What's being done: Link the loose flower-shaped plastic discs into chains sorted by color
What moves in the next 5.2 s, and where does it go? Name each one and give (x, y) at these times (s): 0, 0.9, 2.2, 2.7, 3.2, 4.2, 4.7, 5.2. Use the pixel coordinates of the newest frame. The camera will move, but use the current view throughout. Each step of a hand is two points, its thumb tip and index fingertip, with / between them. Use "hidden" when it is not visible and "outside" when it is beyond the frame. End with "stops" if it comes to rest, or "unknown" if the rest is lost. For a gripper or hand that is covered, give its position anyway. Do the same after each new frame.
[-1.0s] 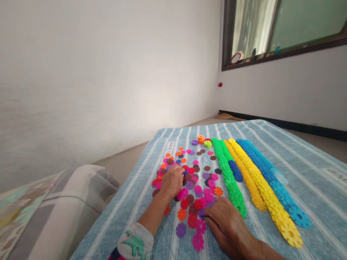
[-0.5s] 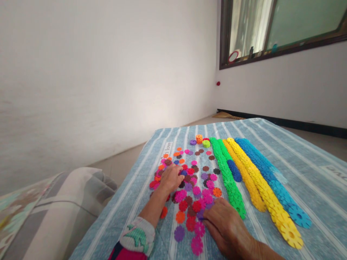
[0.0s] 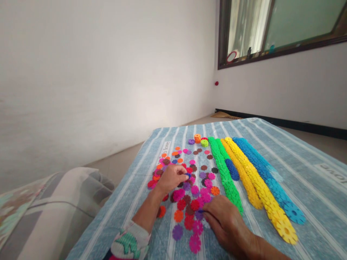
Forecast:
dark blue flower disc: (188, 176) (209, 189) (241, 165) (244, 169) (240, 174) (236, 175) (236, 176) hidden
left hand: (188, 178)/(187, 178) (209, 192)/(214, 194) (210, 185)/(209, 191) (207, 185)/(207, 191) stops
right hand: (207, 212)/(199, 212) (213, 191)/(211, 196) (246, 164)/(243, 168) (247, 168)/(244, 170) (244, 174)/(239, 175) (240, 174)/(238, 178) (240, 171)/(239, 172) (215, 197)/(216, 200)

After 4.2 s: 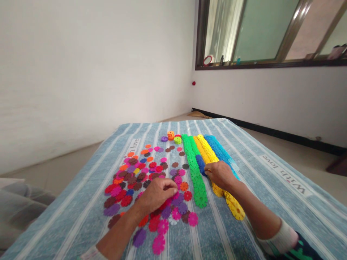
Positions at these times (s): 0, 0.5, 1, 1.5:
right hand: (207, 171)/(206, 175) (208, 168)/(207, 169) (183, 196)/(184, 200) (164, 249)/(169, 256)

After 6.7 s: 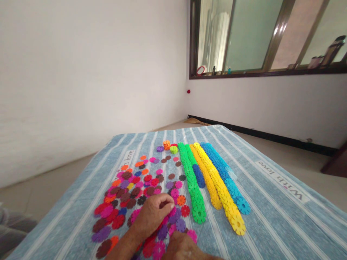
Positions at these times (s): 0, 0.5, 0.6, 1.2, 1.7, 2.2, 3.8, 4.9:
left hand: (172, 204)/(173, 209) (173, 205)/(173, 210) (173, 205)/(173, 210) (173, 206)/(174, 211) (176, 216)/(180, 223) (155, 195)/(158, 190) (172, 202)/(168, 194) (140, 182)/(138, 186)
right hand: outside outside outside (159, 259)/outside outside outside outside outside

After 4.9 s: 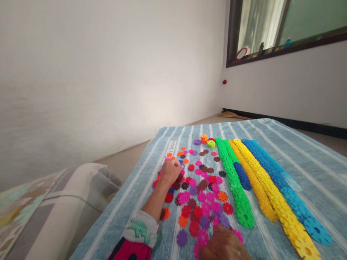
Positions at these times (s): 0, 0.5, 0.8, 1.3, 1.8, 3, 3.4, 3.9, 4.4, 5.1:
dark blue flower disc: (181, 162) hidden hidden hidden (207, 204) (248, 184) (247, 186) hidden hidden hidden
dark blue flower disc: (171, 191) (171, 191) (171, 191) (171, 191) (171, 191) (171, 191) (171, 191) (171, 191) (184, 198) (207, 210)
left hand: (181, 166)/(180, 169) (180, 161)/(180, 162) (181, 163)/(180, 164) (190, 171)/(187, 173) (209, 209)/(203, 207) (189, 183)/(187, 187) (172, 174)/(171, 178) (165, 184)/(169, 185) (171, 195)/(170, 196) (207, 217)/(199, 214)

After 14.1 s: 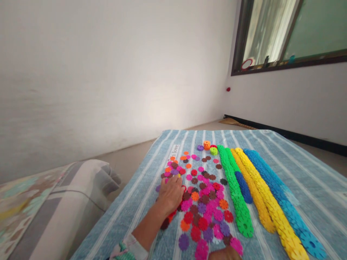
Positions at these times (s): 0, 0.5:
left hand: (182, 186)/(184, 184) (179, 177)/(177, 179)

